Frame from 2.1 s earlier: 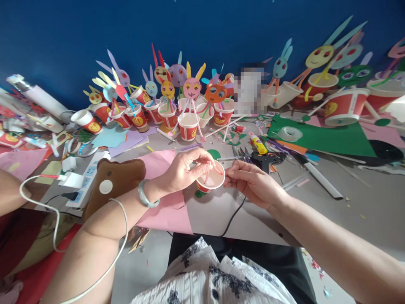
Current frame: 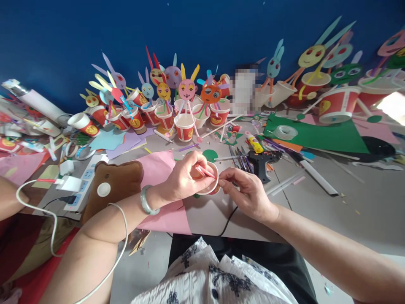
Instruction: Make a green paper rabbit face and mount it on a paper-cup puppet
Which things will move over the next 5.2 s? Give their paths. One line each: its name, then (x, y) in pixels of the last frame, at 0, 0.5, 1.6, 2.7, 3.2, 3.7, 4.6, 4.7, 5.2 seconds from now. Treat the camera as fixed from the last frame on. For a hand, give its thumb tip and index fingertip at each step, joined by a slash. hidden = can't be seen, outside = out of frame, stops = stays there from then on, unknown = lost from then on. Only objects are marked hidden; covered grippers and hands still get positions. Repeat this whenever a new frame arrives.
red and white paper cup with pink and red strips: (208, 181) (207, 182) (207, 182) (213, 167) (209, 171) (203, 174) (201, 175) stops
left hand: (212, 177)/(203, 168) (210, 177)/(204, 171) (211, 177)/(205, 170) (199, 160)/(197, 164) (196, 158)/(197, 162) (207, 164)/(204, 162) (210, 163)/(207, 162) (210, 163)/(206, 162) (212, 166)/(206, 162)
right hand: (217, 179)/(219, 183) (215, 181)/(217, 181) (214, 181)/(215, 182) (222, 167)/(228, 171) (218, 170)/(224, 173) (214, 175)/(216, 177) (210, 181)/(217, 176) (213, 178)/(218, 173) (203, 166)/(207, 160)

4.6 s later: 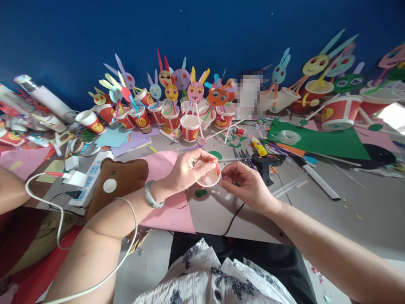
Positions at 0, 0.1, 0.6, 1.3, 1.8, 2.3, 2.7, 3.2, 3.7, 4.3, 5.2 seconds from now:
left hand: (218, 163)/(214, 162) (219, 163)/(213, 162) (219, 166)/(213, 163) (222, 168)/(214, 166) (218, 163)/(216, 165) (216, 164)/(213, 166) (215, 161)/(212, 164) (218, 164)/(213, 163) (216, 162)/(212, 162) (221, 164)/(216, 165) (213, 151)/(206, 156)
right hand: (217, 180)/(223, 177) (221, 177)/(224, 173) (212, 165)/(215, 160) (220, 167)/(222, 165) (218, 167)/(222, 166) (214, 168)/(222, 167) (215, 164)/(222, 168) (217, 164)/(223, 168) (218, 164)/(221, 170) (217, 161)/(225, 166) (213, 162)/(218, 161)

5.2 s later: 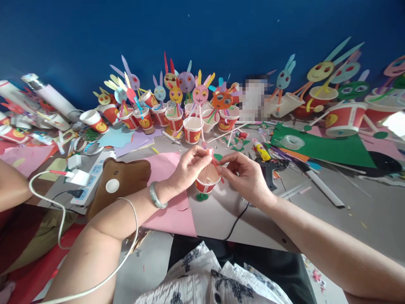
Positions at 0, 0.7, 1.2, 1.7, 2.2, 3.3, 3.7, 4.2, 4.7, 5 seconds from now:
red and white paper cup with pink and red strips: (207, 180) (211, 183) (212, 186) (211, 186) (205, 176) (202, 177) (208, 187) (213, 193) (217, 195) (217, 201)
yellow glue tube with white cap: (262, 152) (262, 152) (262, 152) (262, 152) (262, 152) (261, 148) (259, 132) (225, 148) (222, 153) (224, 152)
left hand: (217, 154)/(210, 158) (224, 166)/(218, 167) (226, 168)/(217, 171) (224, 164)/(218, 169) (212, 153)/(208, 158) (208, 150)/(205, 156) (218, 160)/(212, 165) (224, 171)/(220, 171) (228, 178)/(222, 175) (229, 180)/(224, 173)
right hand: (216, 165)/(221, 164) (218, 168)/(219, 163) (218, 163)/(225, 166) (219, 162)/(225, 167) (256, 137)/(258, 136) (259, 152)/(270, 155) (259, 140)/(260, 126) (231, 159)/(222, 161) (222, 166)/(222, 172) (222, 161)/(225, 169)

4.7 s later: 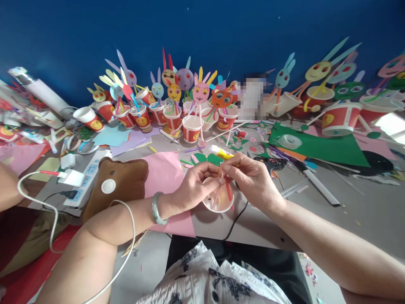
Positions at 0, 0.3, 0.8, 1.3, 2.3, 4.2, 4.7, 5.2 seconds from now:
red and white paper cup with pink and red strips: (217, 195) (217, 201) (213, 204) (210, 205) (208, 190) (213, 188) stops
yellow glue tube with white cap: (222, 153) (224, 151) (220, 152) (224, 151) (230, 152) (267, 171) (235, 184) (228, 182)
left hand: (228, 178)/(222, 175) (229, 180)/(223, 173) (226, 176)/(219, 174) (227, 174)/(220, 174) (220, 161)/(212, 163) (225, 169)/(215, 168) stops
right hand: (221, 166)/(222, 171) (222, 161)/(225, 169) (219, 163)/(222, 170) (223, 164)/(219, 165) (219, 193)/(222, 147) (251, 175)/(269, 152) (230, 187)/(224, 176) (227, 182)/(218, 174)

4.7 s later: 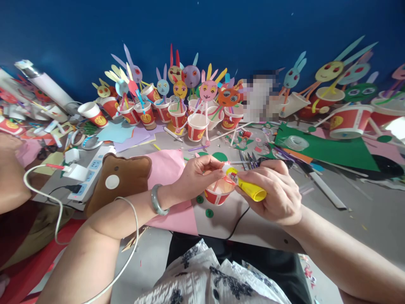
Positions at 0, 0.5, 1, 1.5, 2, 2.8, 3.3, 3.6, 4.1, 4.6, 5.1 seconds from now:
yellow glue tube with white cap: (244, 183) (236, 181) (253, 176) (236, 175) (252, 162) (242, 147) (236, 155) (234, 157) (237, 161) stops
left hand: (233, 173)/(225, 170) (231, 170)/(223, 168) (226, 167)/(219, 165) (229, 168)/(219, 166) (229, 165)/(221, 165) (233, 170)/(226, 172) (230, 175)/(228, 175) (232, 178)/(229, 178) (235, 184)/(228, 182) stops
right hand: (236, 186)/(231, 175) (233, 182)/(225, 173) (239, 176)/(240, 165) (232, 175)/(228, 167) (247, 166)/(253, 158) (242, 152)/(235, 150) (231, 164)/(233, 161) (231, 165)/(233, 162) (248, 159)/(248, 156) (250, 160)/(250, 162) (255, 154)/(253, 158)

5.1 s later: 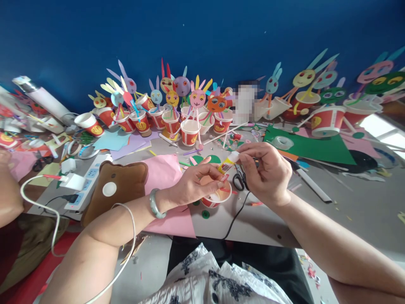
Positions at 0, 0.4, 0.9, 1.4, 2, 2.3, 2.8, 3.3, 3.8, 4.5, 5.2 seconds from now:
right hand: (241, 154)/(239, 159) (243, 148)/(242, 155) (237, 154)/(237, 154) (238, 153)/(238, 159) (240, 154)/(235, 155) (236, 155)/(238, 160) (245, 152)/(236, 155) (236, 158)/(237, 161) (238, 156)/(237, 161) (245, 145)/(233, 152) (228, 156)/(234, 163)

